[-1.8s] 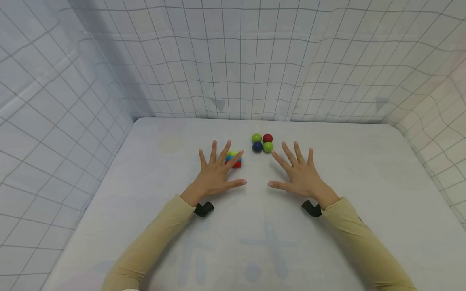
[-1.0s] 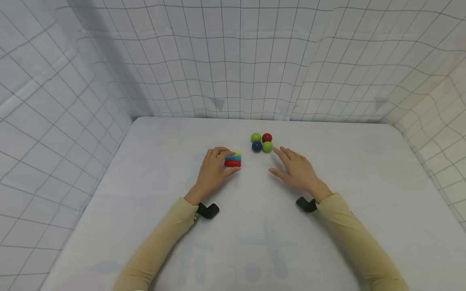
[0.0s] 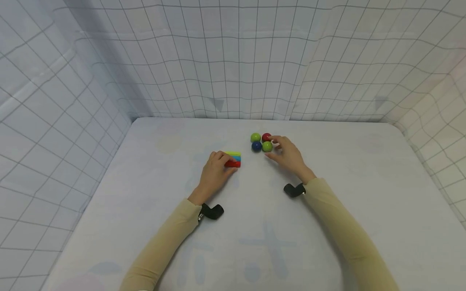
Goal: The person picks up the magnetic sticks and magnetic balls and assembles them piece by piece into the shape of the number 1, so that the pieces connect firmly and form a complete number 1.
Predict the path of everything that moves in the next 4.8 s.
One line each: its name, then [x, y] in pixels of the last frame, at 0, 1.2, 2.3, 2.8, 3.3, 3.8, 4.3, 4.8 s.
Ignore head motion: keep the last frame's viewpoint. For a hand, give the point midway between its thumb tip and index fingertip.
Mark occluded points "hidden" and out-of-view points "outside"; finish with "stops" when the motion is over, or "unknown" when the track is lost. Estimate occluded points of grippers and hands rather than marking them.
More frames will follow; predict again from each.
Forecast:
red magnetic stick: [233, 164] [233, 166] [236, 167] [244, 169] [252, 169] [255, 168] stops
green magnetic ball: [267, 146] [267, 147] [273, 154] stops
left hand: [228, 165] [227, 168] [231, 169] [238, 170] [247, 169] stops

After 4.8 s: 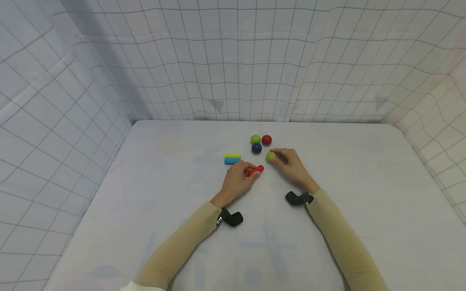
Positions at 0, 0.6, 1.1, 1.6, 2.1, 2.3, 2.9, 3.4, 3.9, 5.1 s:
red magnetic stick: [256, 171] [256, 171] [256, 170] [256, 170] [256, 170] [257, 170] [257, 171] [258, 172] [260, 171] [267, 166]

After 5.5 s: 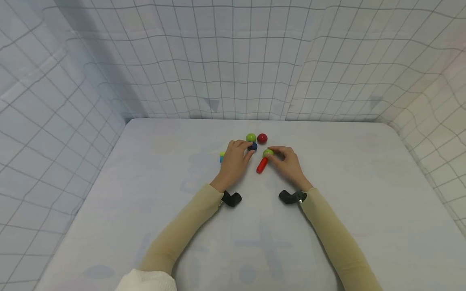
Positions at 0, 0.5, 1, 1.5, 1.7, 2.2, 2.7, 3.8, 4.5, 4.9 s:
dark blue magnetic ball: [253, 146] [253, 148] [252, 151] [251, 156] [251, 159] [249, 164] [251, 172] [253, 173] stops
left hand: [246, 148] [248, 147] [248, 150] [248, 156] [248, 158] [245, 164] [246, 172] [247, 175] stops

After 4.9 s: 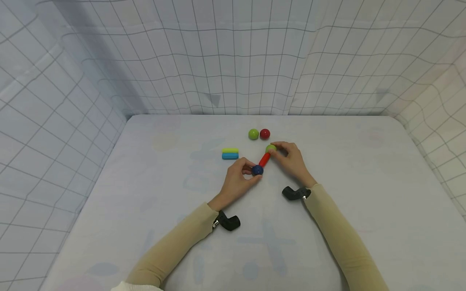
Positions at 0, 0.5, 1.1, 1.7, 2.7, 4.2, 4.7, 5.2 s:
red magnetic stick: [264, 160] [265, 160] [265, 160] [266, 160] [269, 157] [273, 150] stops
green magnetic ball: [271, 150] [270, 149] [270, 149] [271, 149] [272, 147] [276, 139] stops
dark blue magnetic ball: [257, 170] [259, 171] [260, 170] [260, 170] [264, 170] [269, 161] stops
left hand: [251, 172] [252, 172] [253, 172] [254, 173] [255, 172] [228, 158] stops
right hand: [263, 148] [264, 146] [266, 163] [258, 171] [259, 170] [264, 161] stops

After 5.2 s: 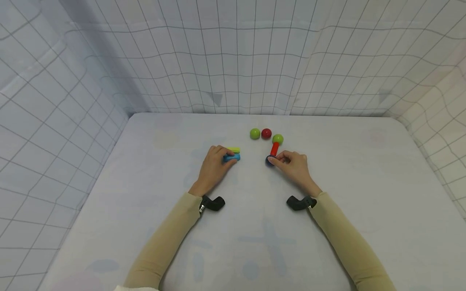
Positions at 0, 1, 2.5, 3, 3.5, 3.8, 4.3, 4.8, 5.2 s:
light blue magnetic stick: [232, 158] [239, 163] [258, 167] [268, 169] [268, 167] [268, 167] [269, 167] [270, 166] [271, 170]
left hand: [227, 158] [235, 164] [252, 168] [261, 170] [259, 168] stops

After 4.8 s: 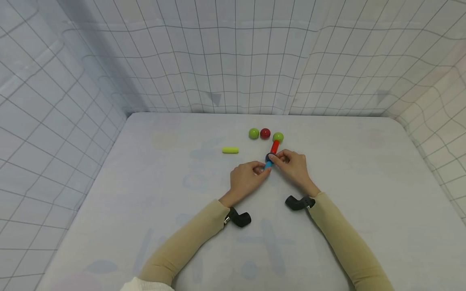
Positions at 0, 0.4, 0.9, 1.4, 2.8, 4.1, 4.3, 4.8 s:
green magnetic ball: [254, 133] [254, 133] [254, 133] [254, 131] [255, 149] [255, 168] [255, 170] [258, 177]
left hand: [260, 167] [258, 166] [254, 159] [252, 137] [248, 147] [249, 168] [249, 171] [254, 176]

